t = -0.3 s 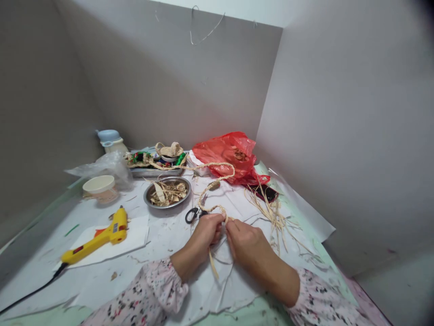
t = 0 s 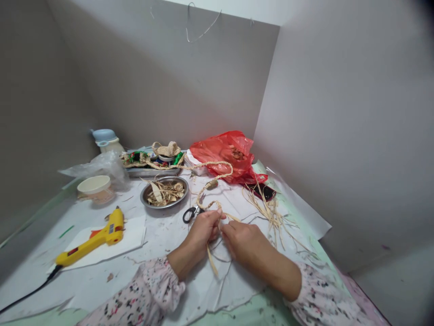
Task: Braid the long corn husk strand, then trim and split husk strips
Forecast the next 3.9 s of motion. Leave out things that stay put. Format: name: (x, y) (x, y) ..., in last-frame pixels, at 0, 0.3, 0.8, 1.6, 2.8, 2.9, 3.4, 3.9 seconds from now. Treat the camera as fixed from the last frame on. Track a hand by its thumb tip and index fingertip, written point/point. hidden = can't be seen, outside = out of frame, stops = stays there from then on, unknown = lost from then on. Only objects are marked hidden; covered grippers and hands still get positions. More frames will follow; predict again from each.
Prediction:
thin loose corn husk strip: hidden (270, 232) (274, 237) (252, 275) (247, 264) stops
right hand: (229, 234)/(226, 236) (277, 230)/(263, 232) (253, 204)/(249, 205) (228, 223)/(222, 210) (247, 202)/(240, 197) (241, 205)/(234, 199) (271, 193)/(257, 184) (216, 211)/(220, 219)

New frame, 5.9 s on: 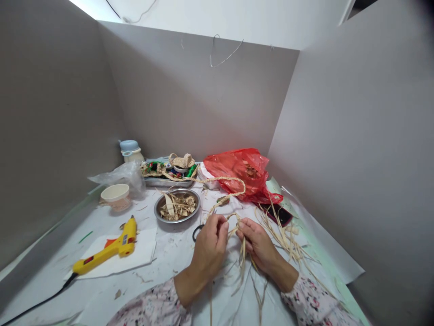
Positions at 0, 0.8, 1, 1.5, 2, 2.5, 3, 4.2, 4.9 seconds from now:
thin loose corn husk strip: (260, 304) (260, 304) (260, 304) (260, 304) (264, 285) (268, 267) (271, 250) (238, 291) (220, 291)
left hand: (227, 225)/(229, 227) (232, 234)/(228, 246) (231, 233)/(229, 246) (232, 227)/(226, 240) (241, 232)/(237, 244) (233, 223)/(231, 233) (233, 225)/(233, 232) (235, 228)/(228, 238) (238, 238)/(230, 247)
right hand: (240, 222)/(240, 231) (236, 235)/(230, 237) (238, 232)/(237, 239) (236, 250)/(230, 249) (230, 220)/(235, 233) outside (256, 223)/(251, 216) (231, 251)/(229, 224) (238, 234)/(232, 240)

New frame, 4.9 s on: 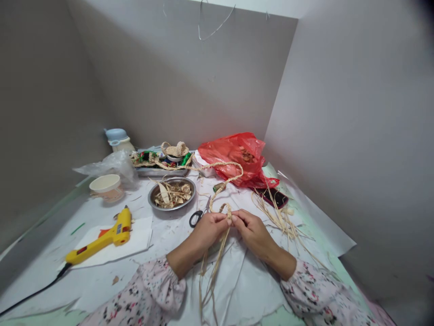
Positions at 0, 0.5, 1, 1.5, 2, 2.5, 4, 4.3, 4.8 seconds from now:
left hand: (233, 221)/(226, 231) (230, 221)/(234, 231) (228, 218)/(231, 227) (233, 227)/(235, 234) (236, 233)/(235, 233) (228, 214)/(232, 215) (230, 213)/(224, 224) (231, 213)/(227, 225) (235, 216)/(232, 229)
right hand: (233, 217)/(228, 224) (233, 219)/(229, 225) (235, 217)/(232, 221) (237, 213)/(234, 220) (239, 209)/(238, 219) (237, 211)/(238, 219) (228, 234)/(227, 237) (227, 237)/(225, 239) (233, 217)/(228, 222)

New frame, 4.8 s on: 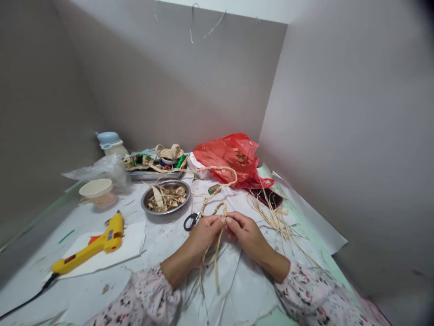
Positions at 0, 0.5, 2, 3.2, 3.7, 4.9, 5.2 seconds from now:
thin loose corn husk strip: hidden hidden (270, 204) (254, 253) (236, 266) hidden hidden
left hand: (229, 218)/(226, 231) (229, 218)/(229, 232) (228, 221)/(228, 229) (225, 218)/(217, 228) (226, 217)/(218, 225) (231, 221)/(228, 233) (228, 224)/(226, 233)
right hand: (227, 219)/(223, 225) (227, 220)/(225, 222) (269, 208)/(272, 208) (233, 227)/(225, 225) (230, 234)/(222, 232) (228, 222)/(225, 224) (228, 222)/(227, 226)

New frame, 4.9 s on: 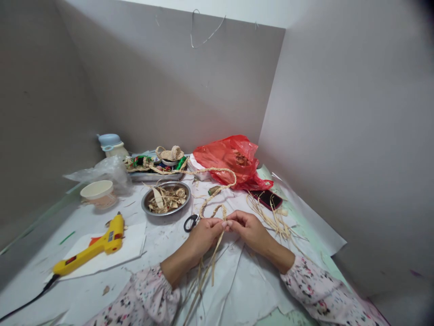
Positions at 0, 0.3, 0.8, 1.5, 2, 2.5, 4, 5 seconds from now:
left hand: (231, 222)/(227, 234) (228, 226)/(225, 234) (228, 226)/(228, 237) (224, 225)/(225, 233) (230, 237)/(231, 237) (236, 243)/(234, 250) (228, 216)/(222, 226) (232, 221)/(231, 232)
right hand: (228, 223)/(225, 225) (228, 223)/(227, 227) (227, 224)/(226, 232) (231, 222)/(231, 227) (231, 218)/(230, 224) (234, 214)/(236, 220) (229, 227)/(226, 230) (227, 220)/(227, 227)

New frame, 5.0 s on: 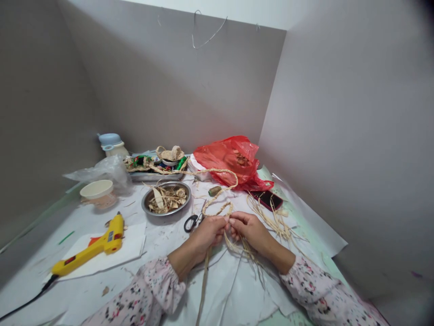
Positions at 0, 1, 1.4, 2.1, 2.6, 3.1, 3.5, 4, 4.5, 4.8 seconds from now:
long braided corn husk strand: (221, 190) (222, 192) (221, 191) (220, 193) (219, 196) (218, 197) (217, 198) (217, 202) stops
left hand: (233, 222)/(231, 233) (229, 222)/(229, 234) (235, 235)/(235, 239) (230, 218)/(231, 219) (231, 229)/(231, 235) (232, 219)/(227, 232) (227, 223)/(225, 233) (227, 218)/(222, 229) (229, 218)/(227, 229) (234, 225)/(233, 238)
right hand: (228, 221)/(228, 228) (235, 217)/(234, 222) (234, 215)/(233, 220) (236, 213)/(240, 222) (232, 218)/(235, 226) (231, 220)/(229, 226) (230, 224)/(229, 233) (232, 243)/(221, 227) (238, 212)/(233, 219) (229, 221)/(229, 232)

